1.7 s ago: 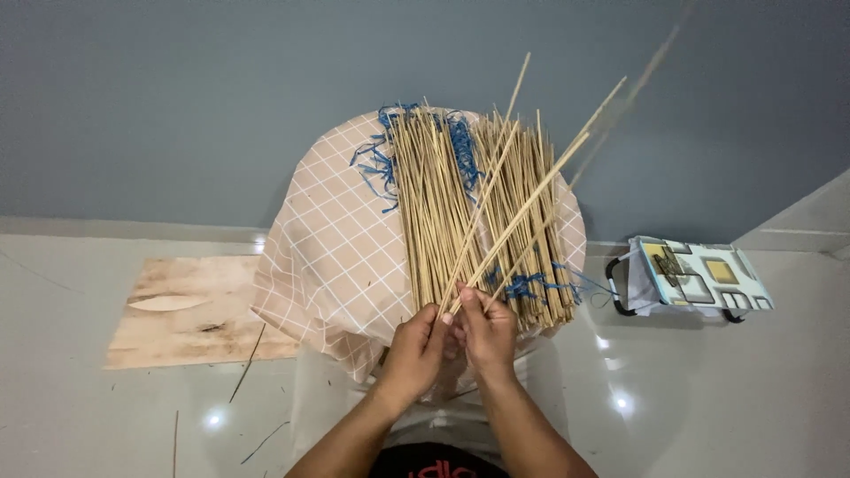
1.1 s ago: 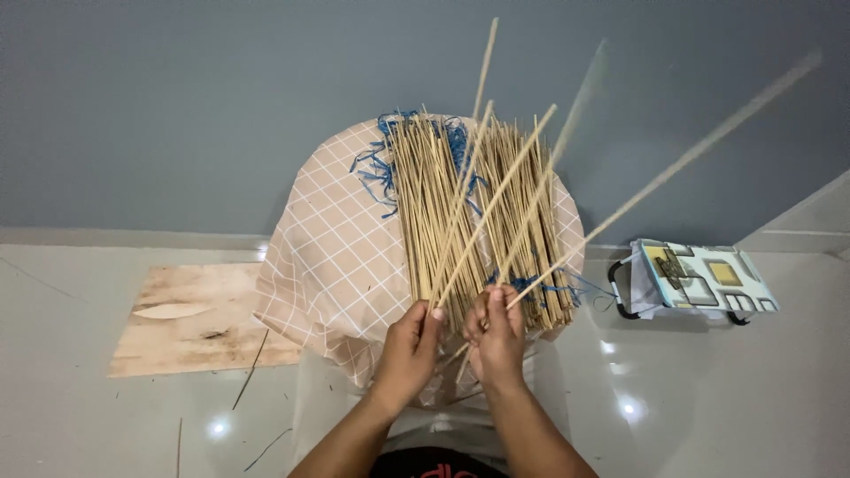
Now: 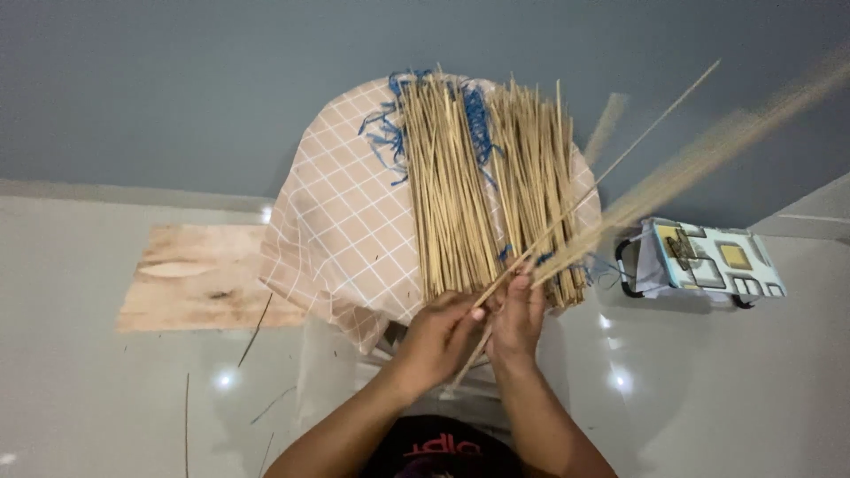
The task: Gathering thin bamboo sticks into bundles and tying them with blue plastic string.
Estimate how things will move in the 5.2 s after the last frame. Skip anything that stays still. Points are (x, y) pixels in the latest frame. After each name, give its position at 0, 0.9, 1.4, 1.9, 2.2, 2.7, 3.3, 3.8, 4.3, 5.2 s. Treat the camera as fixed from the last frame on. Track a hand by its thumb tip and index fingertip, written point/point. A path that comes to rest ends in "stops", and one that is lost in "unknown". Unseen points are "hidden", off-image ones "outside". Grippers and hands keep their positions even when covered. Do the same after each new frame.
bunch of thin bamboo sticks: (618, 216) (618, 295) (619, 296) (616, 291) (617, 285) (624, 264) (625, 266) (631, 274) (630, 279) (654, 266)
left hand: (478, 313)/(487, 302) (500, 368)/(507, 331) (440, 272)/(421, 260) (410, 254)/(404, 247) (392, 252)/(391, 251) (473, 305)/(479, 317) (478, 312)/(485, 325) (484, 319)/(490, 328) (487, 315)/(489, 286) (415, 230)/(412, 232)
right hand: (525, 270)/(511, 266) (594, 288)/(567, 327) (587, 288)/(565, 323) (574, 285)/(554, 321) (568, 282)/(548, 313) (497, 284)/(481, 287) (517, 285)/(502, 280) (526, 287)/(514, 286) (535, 282)/(523, 257) (599, 262)/(573, 289)

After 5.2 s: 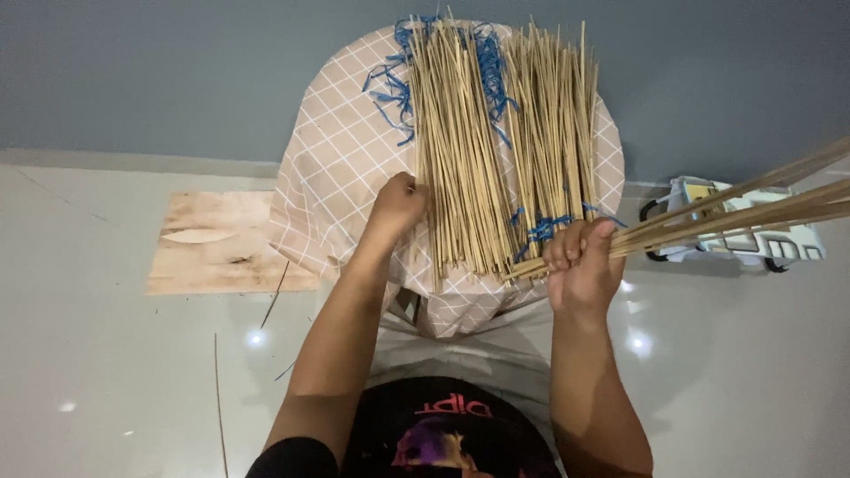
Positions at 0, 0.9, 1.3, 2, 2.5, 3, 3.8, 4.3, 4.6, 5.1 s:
bunch of thin bamboo sticks: (684, 226) (669, 233) (667, 222) (660, 253) (663, 236) (665, 237) (665, 242) (367, 165) (235, 113) (312, 103)
left hand: (425, 191)/(422, 194) (451, 250)/(462, 261) (472, 270)/(483, 264) (488, 309)/(479, 254) (534, 341)/(528, 296) (508, 320)/(508, 284) (447, 228)/(436, 212) (430, 239)/(421, 266) (322, 137)/(322, 189) (364, 142)/(366, 179)
right hand: (621, 222)/(591, 252) (550, 231)/(521, 246) (533, 242)/(517, 244) (616, 243)/(590, 240) (633, 249)/(595, 265) (619, 244)/(586, 280) (623, 239)/(597, 258) (393, 334)/(399, 322) (405, 348)/(409, 313) (409, 384)/(385, 353)

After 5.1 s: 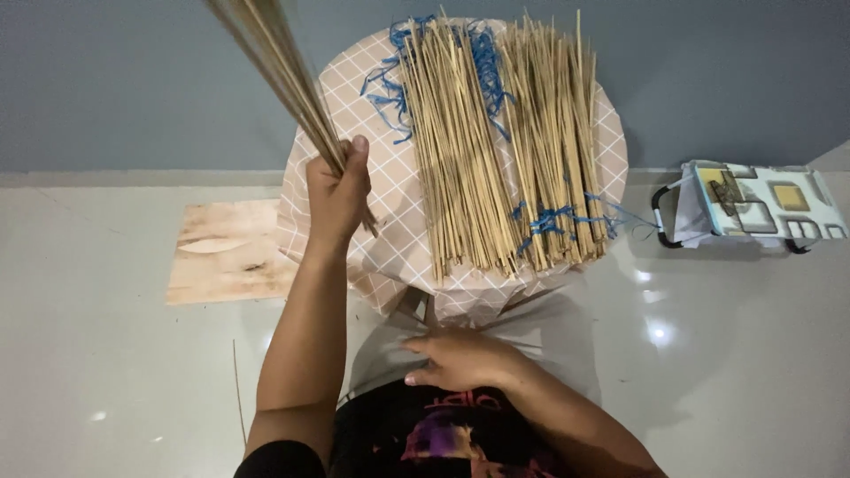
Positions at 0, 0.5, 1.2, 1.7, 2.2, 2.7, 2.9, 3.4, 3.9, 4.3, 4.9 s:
bunch of thin bamboo sticks: (305, 109) (218, 174) (243, 205) (244, 198) (236, 221) (226, 250) (227, 233) (272, 311) (316, 373) stops
left hand: (358, 144)/(362, 180) (297, 190)/(330, 230) (383, 242)/(390, 266) (396, 248)/(396, 282) (386, 252)/(395, 296) (380, 258)/(387, 304) (376, 268)/(388, 303) (445, 302)/(436, 267) (387, 315)/(376, 326) (371, 320)/(367, 335) (372, 314)/(370, 329)
right hand: (415, 380)/(391, 350) (423, 326)/(422, 298) (430, 306)/(438, 313) (436, 309)/(440, 317) (445, 313)/(430, 317) (439, 307)/(442, 330) (432, 312)/(437, 337) (457, 301)/(462, 299) (423, 177)/(436, 178) (430, 139)/(433, 139) (427, 105)/(430, 107)

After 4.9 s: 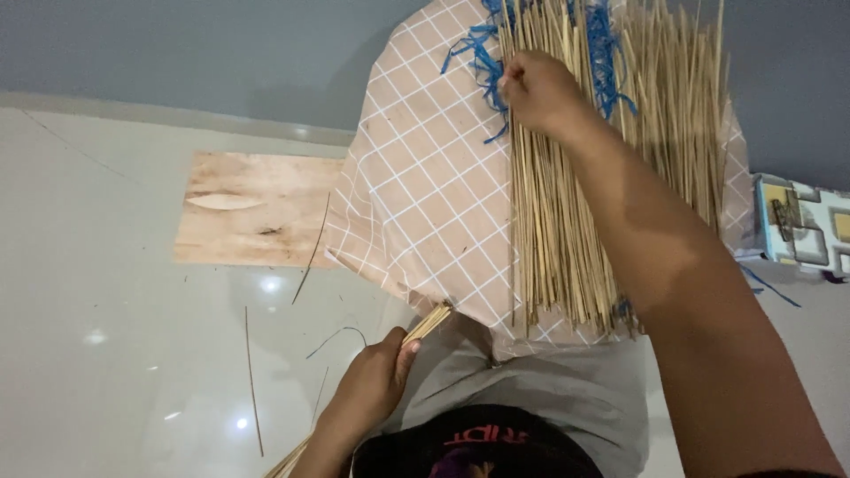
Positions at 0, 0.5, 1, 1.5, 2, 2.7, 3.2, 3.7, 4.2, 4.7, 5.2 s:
bunch of thin bamboo sticks: (348, 402) (351, 403) (350, 401) (353, 401) (352, 404) (374, 400) (449, 375) (463, 390) (448, 416) (414, 432) (423, 408)
piece of blue plastic string: hidden hidden hidden hidden hidden (595, 93) (555, 354) (603, 368) (618, 401) (580, 374) (594, 405)
left hand: (415, 342)/(408, 353) (420, 347)/(411, 361) (423, 346)/(412, 360) (423, 346)/(414, 364) (423, 350)/(413, 365) (441, 365)/(429, 377) (572, 383)/(572, 318) (590, 378)/(619, 335) (582, 437)/(594, 419) (571, 424)/(584, 403) (549, 426)/(581, 419)
right hand: (506, 84)/(509, 87) (499, 109)/(497, 108) outside (516, 85)/(522, 90) (500, 110)/(501, 108) (605, 39)/(611, 10) (571, 333)/(559, 320) (574, 360)/(566, 352) (631, 429)/(616, 411) (588, 390)/(585, 382) (558, 373)/(556, 370)

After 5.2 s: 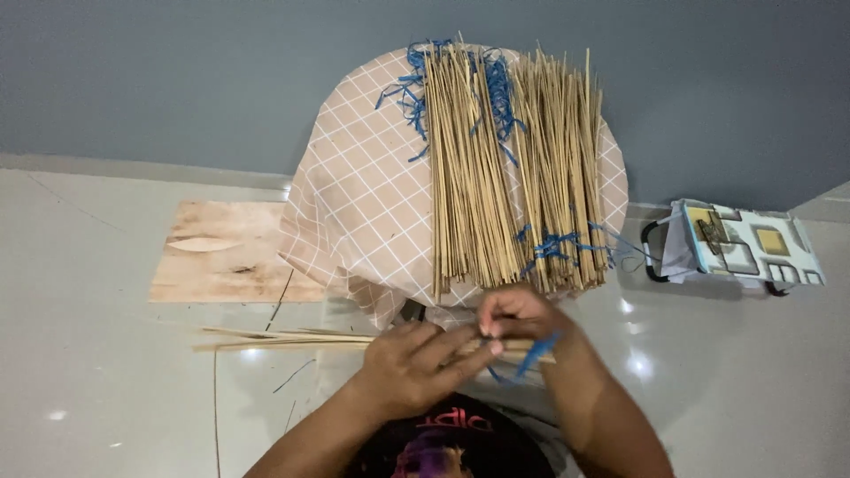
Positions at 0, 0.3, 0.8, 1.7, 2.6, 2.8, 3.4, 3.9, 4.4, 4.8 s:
bunch of thin bamboo sticks: (372, 344) (370, 336) (366, 349) (375, 364) (417, 235) (473, 241) (515, 220) (519, 215) (499, 229) (495, 232)
piece of blue plastic string: (522, 356) (469, 302) (465, 290) (503, 357) (496, 340) (481, 318) (492, 323) (504, 315) (507, 311) (492, 323)
left hand: (474, 356)/(493, 341) (439, 316)/(458, 295) (450, 307)/(453, 298) (487, 375)/(491, 358) (495, 342)/(494, 329) (490, 321)/(481, 315) (485, 321)/(461, 296) (486, 327)/(491, 314) (474, 314)/(486, 323) (473, 313)/(485, 320)
right hand: (491, 332)/(491, 332) (464, 315)/(454, 313) (478, 321)/(473, 315) (510, 373)/(510, 372) (530, 331)/(523, 328) (521, 332)/(518, 328) (503, 344)/(508, 338) (497, 338)/(498, 329) (491, 329)/(490, 317) (502, 331)/(502, 305)

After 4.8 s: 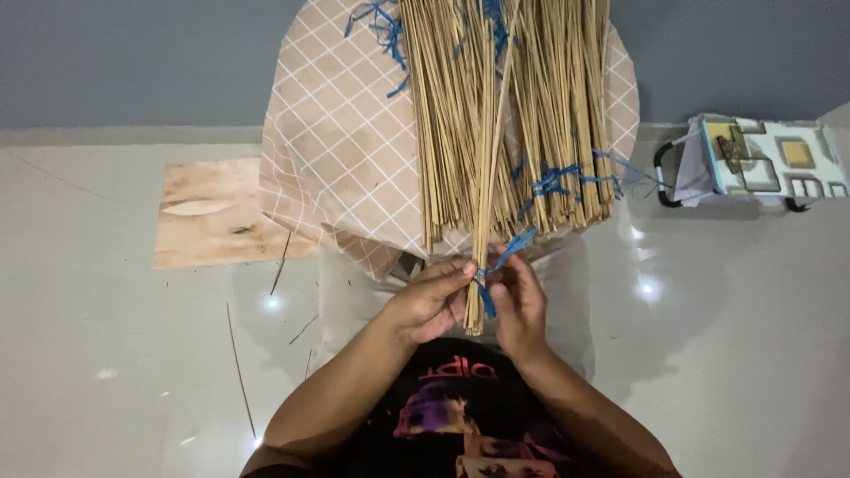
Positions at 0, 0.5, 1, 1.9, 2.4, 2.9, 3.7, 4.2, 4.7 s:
bunch of thin bamboo sticks: (487, 173) (489, 180) (491, 185) (484, 204) (485, 202) (487, 208) (493, 204) stops
piece of blue plastic string: (489, 274) (491, 287) (487, 279) (478, 298) (485, 287) (483, 315) (482, 297) stops
left hand: (468, 263)/(482, 270) (477, 272)/(484, 280) (478, 289)/(482, 280) (472, 290)/(478, 290) (475, 291)/(481, 288) (471, 304)/(452, 279) (477, 299)/(490, 283) (480, 295)/(471, 289) (476, 291)/(487, 283)
right hand: (499, 281)/(498, 253) (482, 289)/(485, 278) (485, 283)/(483, 282) (483, 294)/(474, 284) (481, 292)/(480, 280) (486, 304)/(480, 308) (491, 292)/(488, 290) (490, 294)/(484, 294) (493, 297)/(484, 298)

